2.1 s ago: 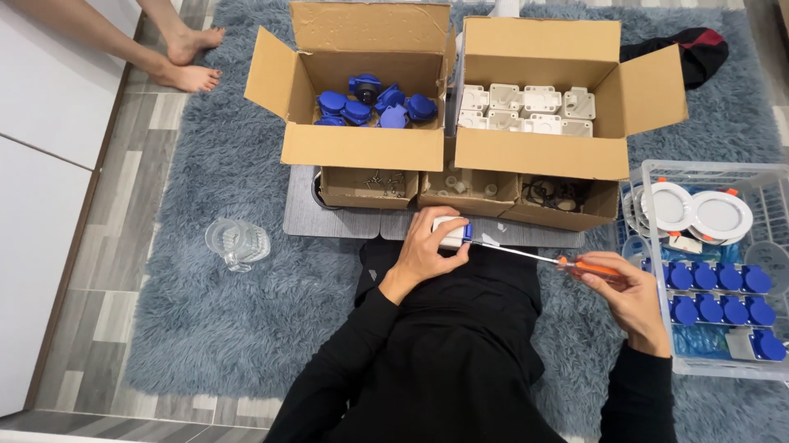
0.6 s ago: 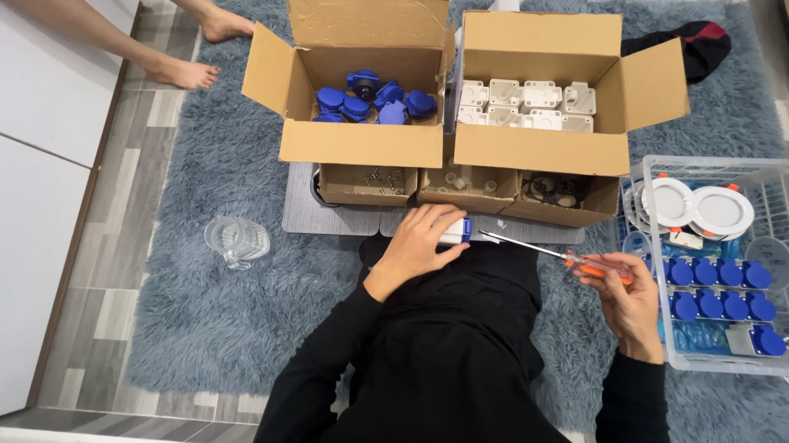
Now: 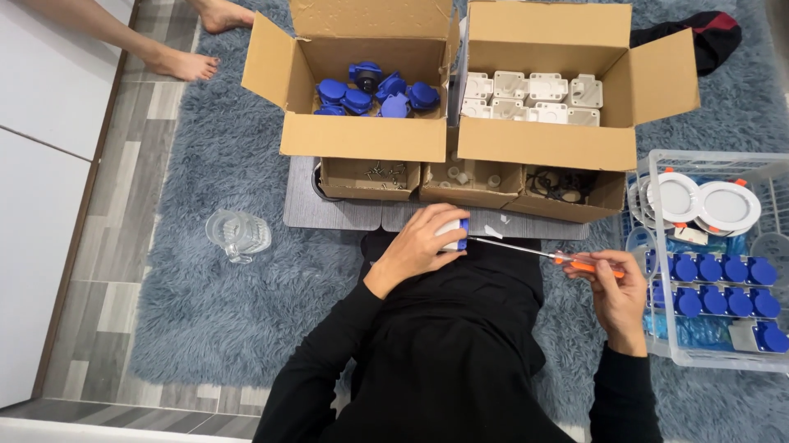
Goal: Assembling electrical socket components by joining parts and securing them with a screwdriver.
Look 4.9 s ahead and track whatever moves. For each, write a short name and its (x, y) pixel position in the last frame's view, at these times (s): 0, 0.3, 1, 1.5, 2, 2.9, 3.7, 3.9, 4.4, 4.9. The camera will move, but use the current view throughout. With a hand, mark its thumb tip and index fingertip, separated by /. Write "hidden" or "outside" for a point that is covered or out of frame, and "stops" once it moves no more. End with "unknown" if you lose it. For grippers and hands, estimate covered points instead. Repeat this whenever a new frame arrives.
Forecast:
right hand: (602, 263)/(598, 256) (594, 265)/(591, 256) (596, 259)/(589, 252) (599, 259)/(591, 252) (596, 254)/(582, 249) (563, 269)/(574, 253) (581, 251)/(568, 242) (582, 252)/(575, 245) (591, 245)/(569, 248) (567, 267)/(572, 246)

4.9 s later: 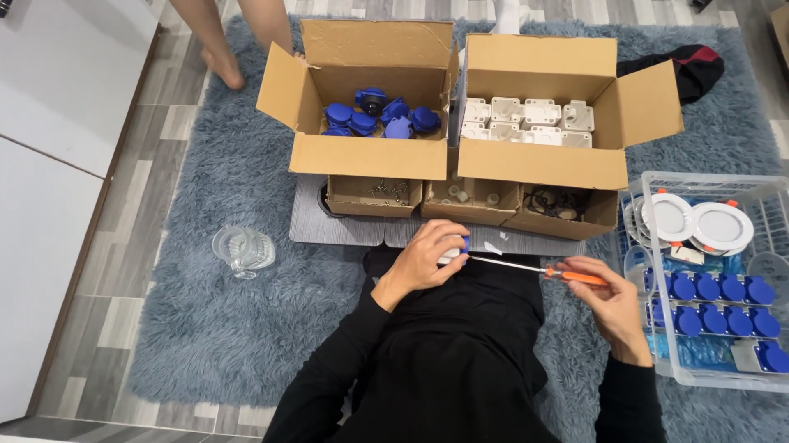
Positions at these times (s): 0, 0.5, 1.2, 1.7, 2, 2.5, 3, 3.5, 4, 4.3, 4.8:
orange-handled screwdriver: (545, 271) (547, 271) (547, 270) (548, 273) (547, 274) (549, 271) (549, 273) (554, 275) (564, 273) (565, 271) (571, 264)
left hand: (467, 257)/(464, 248) (468, 257)/(464, 248) (465, 257)/(463, 249) (462, 260)/(464, 248) (460, 262)/(464, 246) (463, 259)/(464, 247) (459, 259)/(462, 247) (463, 256)/(466, 245) (434, 225)/(437, 221) (406, 206)/(398, 207) (460, 267)/(458, 232)
right hand: (566, 282)/(569, 262) (570, 282)/(578, 265) (574, 288)/(577, 264) (583, 284)/(583, 265) (583, 279)/(574, 264) (577, 288)/(581, 265) (579, 287)/(577, 272) (586, 293)/(589, 282) (598, 290)/(601, 279) (602, 290)/(605, 280) (616, 277)/(614, 265)

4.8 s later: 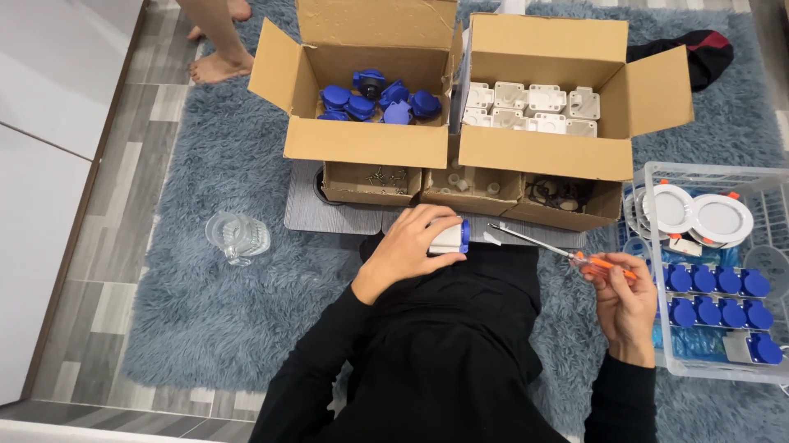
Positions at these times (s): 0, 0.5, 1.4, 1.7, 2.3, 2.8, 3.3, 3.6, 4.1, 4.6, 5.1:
orange-handled screwdriver: (571, 255) (559, 257) (553, 260) (550, 262) (551, 262) (545, 265) (544, 268) (545, 269) (544, 265) (541, 271) (544, 264)
left hand: (460, 256)/(459, 220) (459, 254)/(461, 218) (454, 249)/(464, 230) (461, 249)/(464, 236) (465, 251)/(463, 243) (465, 248)/(466, 240) (466, 248)/(468, 239) stops
right hand: (616, 269)/(614, 256) (607, 267)/(604, 258) (599, 268)/(596, 260) (599, 268)/(593, 260) (603, 268)/(596, 261) (592, 265)/(582, 261) (583, 270)/(573, 266) (583, 272)/(573, 266) (580, 272)/(573, 260) (583, 266)/(566, 257) (565, 281)/(576, 263)

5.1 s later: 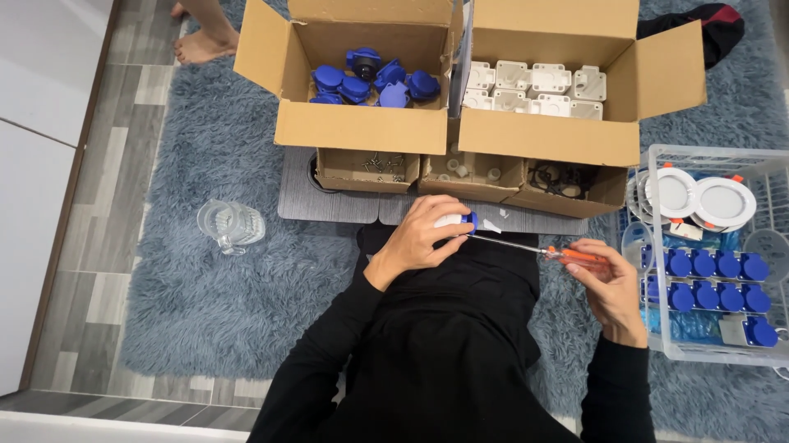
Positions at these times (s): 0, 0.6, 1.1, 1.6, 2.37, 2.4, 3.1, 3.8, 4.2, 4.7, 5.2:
right hand: (567, 268)/(579, 250) (575, 266)/(585, 248) (577, 261)/(582, 249) (581, 255)/(577, 247) (579, 259)/(585, 241) (578, 261)/(587, 241) (575, 260)/(584, 240) (569, 265)/(580, 248) (582, 256)/(576, 247) (585, 249)/(572, 246) (579, 254)/(574, 246)

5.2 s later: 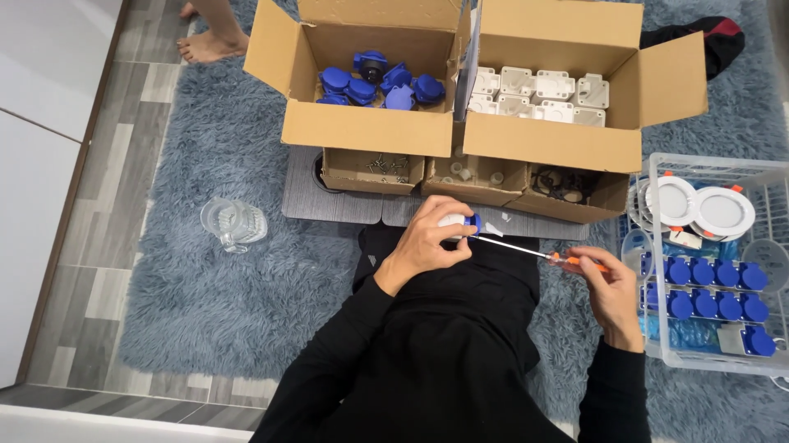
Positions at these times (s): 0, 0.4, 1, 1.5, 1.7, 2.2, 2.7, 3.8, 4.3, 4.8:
orange-handled screwdriver: (550, 256) (552, 260) (562, 260) (573, 259) (575, 263) (571, 253) (567, 251) (550, 256) (548, 257) (542, 260)
left hand: (464, 238)/(475, 232) (465, 237)/(473, 233) (470, 236)/(479, 230) (443, 207)/(448, 208) (397, 173)/(399, 174) (471, 248)/(469, 213) (450, 242)/(469, 218) (463, 245)/(466, 233) (465, 246)/(469, 236) (469, 242)/(471, 235)
right hand: (580, 258)/(575, 250) (586, 264)/(584, 261) (595, 272)/(596, 264) (610, 274)/(611, 267) (612, 276)/(613, 271) (607, 280)/(612, 264) (618, 264)/(615, 256) (600, 259)/(593, 255) (586, 257)/(578, 257) (594, 255)/(570, 241)

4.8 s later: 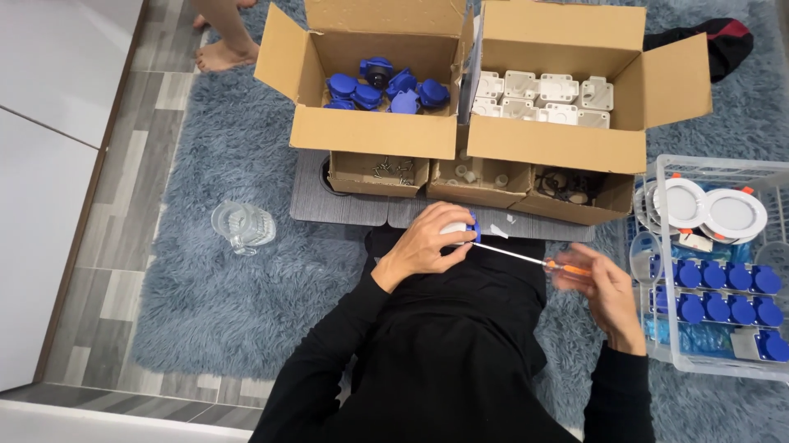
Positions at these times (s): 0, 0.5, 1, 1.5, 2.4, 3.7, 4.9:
right hand: (598, 258)/(574, 244) (568, 284)/(577, 265) (566, 275)/(578, 256) (570, 263)/(578, 244) (571, 253)/(569, 244) (581, 260)/(576, 244) (574, 269)/(578, 259)

